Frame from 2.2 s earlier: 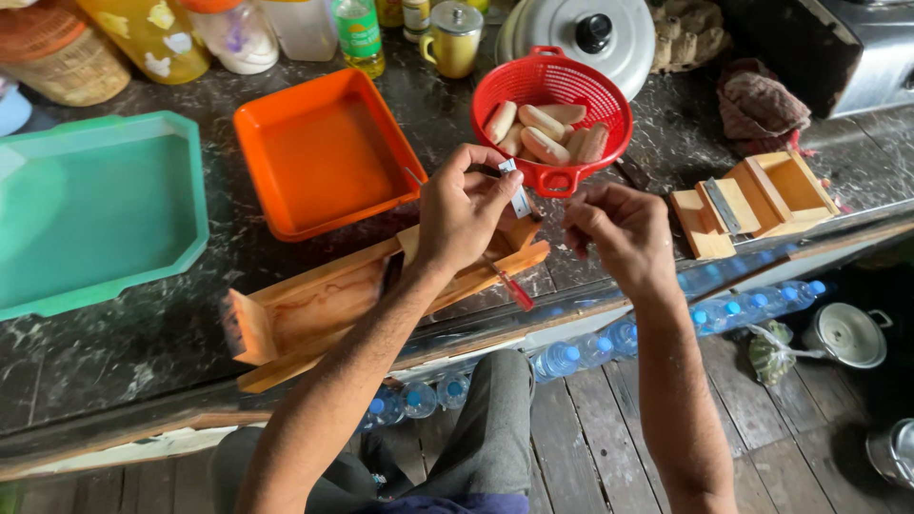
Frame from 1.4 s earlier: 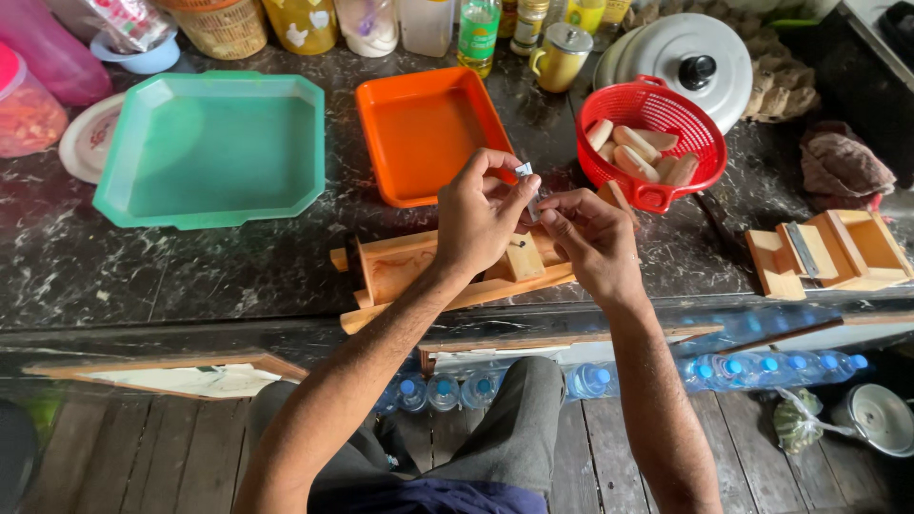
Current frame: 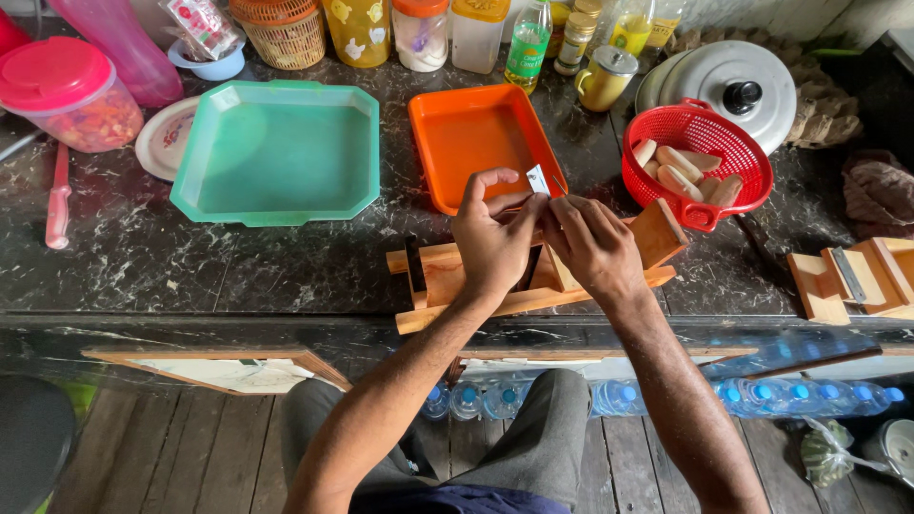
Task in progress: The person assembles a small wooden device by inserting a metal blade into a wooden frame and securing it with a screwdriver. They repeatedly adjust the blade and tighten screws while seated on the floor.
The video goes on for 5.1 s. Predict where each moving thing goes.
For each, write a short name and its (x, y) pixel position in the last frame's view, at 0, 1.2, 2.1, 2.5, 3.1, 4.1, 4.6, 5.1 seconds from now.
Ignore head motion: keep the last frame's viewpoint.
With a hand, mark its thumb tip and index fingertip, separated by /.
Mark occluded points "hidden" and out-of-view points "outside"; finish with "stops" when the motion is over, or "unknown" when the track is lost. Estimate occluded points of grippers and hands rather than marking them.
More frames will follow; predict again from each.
small metal blade: (538, 183) (527, 193) (451, 159) (453, 159) (451, 151) (437, 134) (452, 127) (456, 121)
long red-handled screwdriver: hidden (602, 243) (549, 208) (540, 211) (519, 226) (507, 223) (518, 208) (508, 229)
left hand: (539, 194)/(514, 175) (529, 199)/(509, 183) (446, 168)/(435, 142) (448, 169)/(439, 145) (447, 158)/(438, 147) (441, 134)/(418, 153) (446, 125)/(423, 142) (455, 120)/(419, 147)
right hand: (544, 221)/(554, 202) (618, 258)/(617, 256) (581, 230)/(565, 206) (569, 232)/(555, 214) (541, 246)/(523, 219) (525, 239)/(509, 211) (531, 235)/(530, 202) (520, 240)/(494, 229)

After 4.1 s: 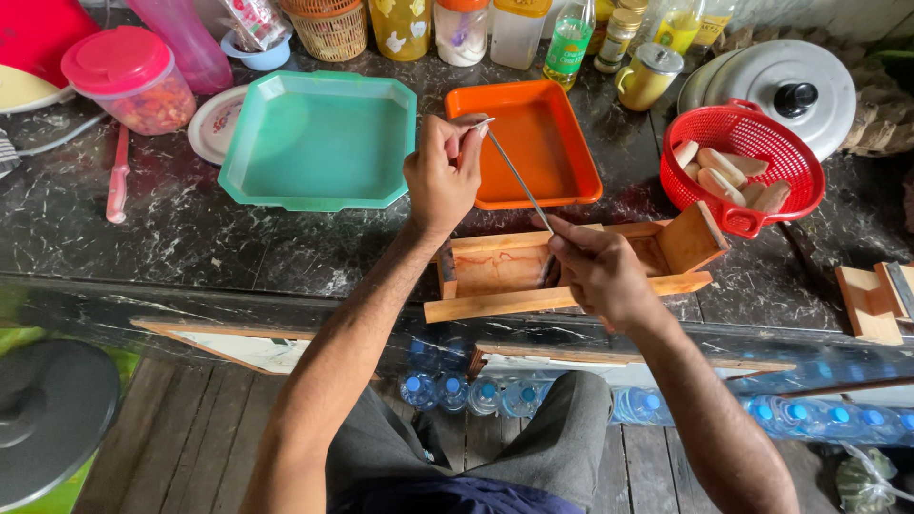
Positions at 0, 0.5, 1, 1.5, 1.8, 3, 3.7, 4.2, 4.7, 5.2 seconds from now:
small metal blade: (477, 126) (493, 119) (498, 113) (488, 113) (487, 119) (491, 124) (498, 133) (496, 132) (490, 106) (547, 165)
long red-handled screwdriver: (543, 218) (555, 205) (542, 225) (550, 195) (540, 198) (540, 237) (555, 206) (547, 210) (574, 217) (672, 186)
left hand: (481, 126)/(457, 144) (487, 117)/(463, 132) (497, 112)/(459, 137) (491, 110)/(462, 136) (486, 115)/(454, 141) (491, 123)/(448, 153) (492, 133)/(456, 166) (492, 135)/(454, 166) (492, 117)/(454, 139) (542, 174)/(534, 154)
right hand: (560, 236)/(545, 207) (566, 233)/(567, 199) (554, 237)/(528, 225) (563, 235)/(556, 189) (552, 230)/(545, 187) (550, 250)/(532, 219) (578, 246)/(567, 204) (560, 244)/(557, 208) (578, 227)/(557, 221) (659, 197)/(642, 195)

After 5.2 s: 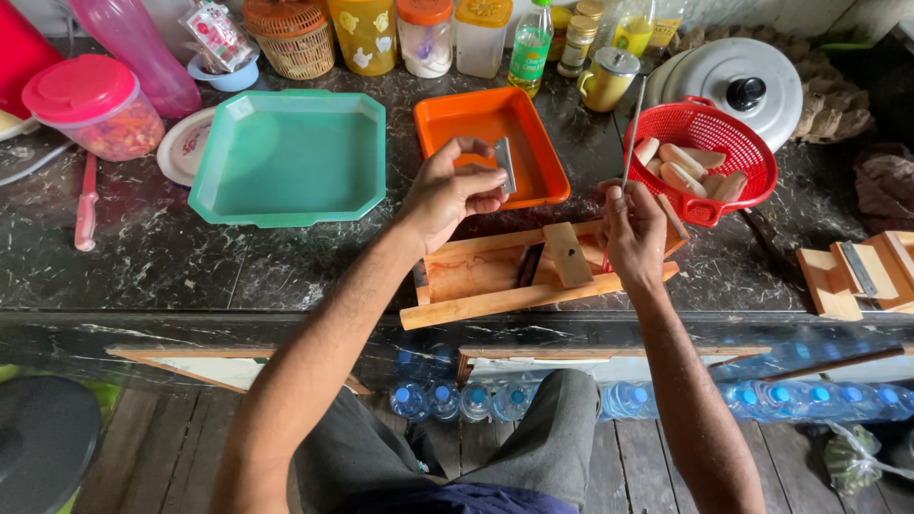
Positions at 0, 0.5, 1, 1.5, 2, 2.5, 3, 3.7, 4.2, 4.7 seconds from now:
small metal blade: (504, 164) (522, 227) (532, 241) (547, 249) (543, 253) (537, 251) (531, 249) (534, 244) stops
long red-handled screwdriver: (626, 177) (571, 184) (554, 200) (562, 210) (554, 219) (540, 221) (542, 218) (546, 227) (565, 234) (553, 231)
long wooden slicer frame: (536, 267) (536, 267) (534, 265) (536, 264) (542, 242) stops
left hand: (499, 174)/(491, 155) (516, 236)/(515, 220) (510, 244)/(496, 222) (490, 248)/(492, 238) (495, 219)/(522, 196) (494, 222)/(512, 190) (494, 249)/(511, 190) (522, 267)/(515, 193) (520, 259)/(517, 197) (518, 256)/(515, 195)
right hand: (614, 188)/(599, 187) (553, 214)/(549, 207) (551, 232)/(549, 223) (567, 248)/(563, 236) (566, 254)/(567, 240) (557, 244)/(555, 231) (551, 238)/(555, 228) (553, 255)/(558, 240) (561, 253)/(570, 246) (547, 242)/(549, 237)

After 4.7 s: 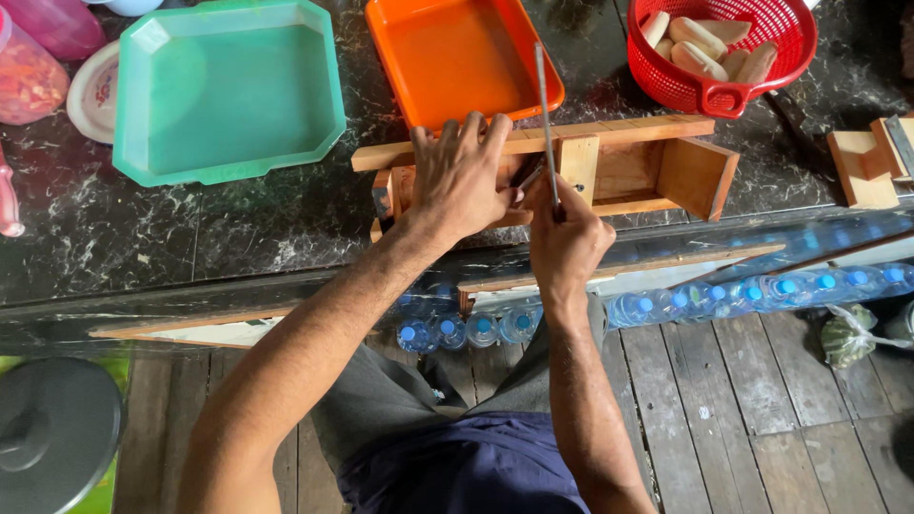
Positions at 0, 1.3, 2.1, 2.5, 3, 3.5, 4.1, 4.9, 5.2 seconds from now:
long red-handled screwdriver: (551, 164) (518, 156) (515, 154) (514, 154) (509, 155) (510, 156) (511, 158) (617, 192) (569, 188)
left hand: (510, 197)/(500, 122) (493, 185)/(502, 125) (488, 179)/(500, 122) (487, 181)/(498, 118) (482, 202)/(493, 123) (492, 202)/(496, 118) (478, 192)/(497, 115) (509, 200)/(499, 114) (508, 202)/(498, 112)
right hand: (545, 180)/(546, 173) (530, 177)/(548, 163) (529, 176)/(548, 166) (529, 177)/(543, 166) (525, 170)/(540, 164) (525, 169)/(542, 166) (529, 171)/(545, 166) (557, 208)/(554, 195) (544, 210)/(551, 187)

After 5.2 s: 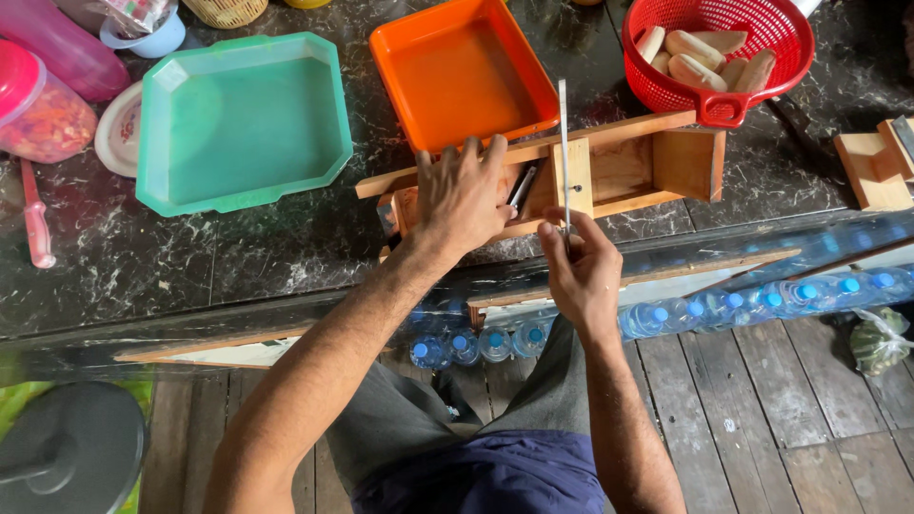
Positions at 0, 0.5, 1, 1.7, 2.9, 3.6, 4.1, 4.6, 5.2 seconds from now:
small metal blade: (521, 187) (521, 187) (521, 187) (521, 187) (521, 187) (518, 197) (572, 208) (536, 218) (533, 214)
long red-handled screwdriver: (567, 200) (609, 159) (766, 135) (633, 60) (613, 84) stops
long wooden slicer frame: (543, 184) (541, 180) (534, 184) (520, 181) (520, 182) (534, 177) stops
left hand: (510, 215)/(495, 130) (509, 214)/(495, 129) (512, 219)/(485, 137) (501, 217)/(472, 141) (501, 216)/(470, 144) (482, 209)/(480, 142) (495, 211)/(480, 145) (499, 200)/(484, 148) (496, 211)/(479, 150)
right hand: (543, 222)/(551, 199) (612, 185)/(619, 165) (765, 160)/(776, 146) (639, 69)/(632, 59) (641, 46)/(635, 40) (537, 184)/(536, 168) (595, 218)/(599, 196) (554, 228)/(564, 214) (547, 221)/(553, 204)

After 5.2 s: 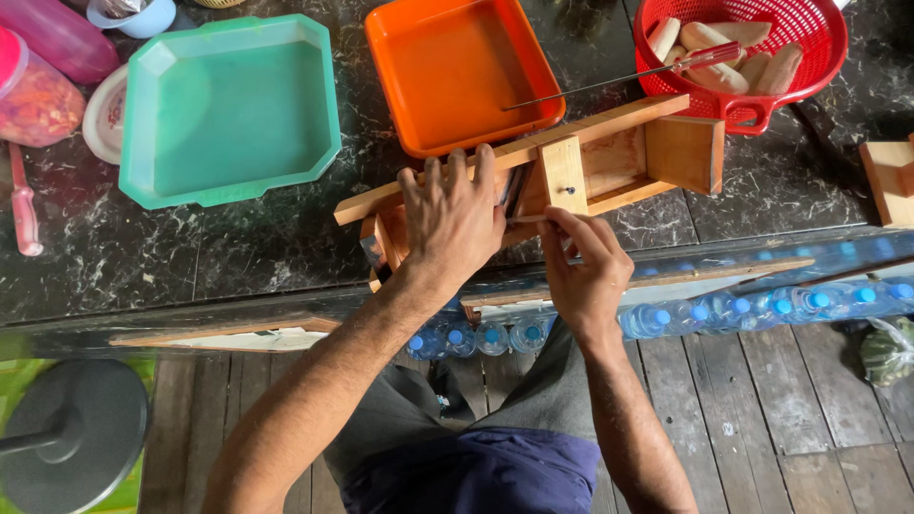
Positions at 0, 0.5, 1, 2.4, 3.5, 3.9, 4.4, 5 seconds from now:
small metal blade: (530, 218) (511, 198) hidden (513, 199) hidden hidden (515, 197) hidden
left hand: (494, 211)/(478, 147) (479, 234)/(477, 151) (481, 220)/(480, 150) stops
right hand: (545, 226)/(552, 209) (529, 207)/(530, 169) (528, 191)/(532, 176) (526, 193)/(535, 173) (529, 187)/(533, 183) stops

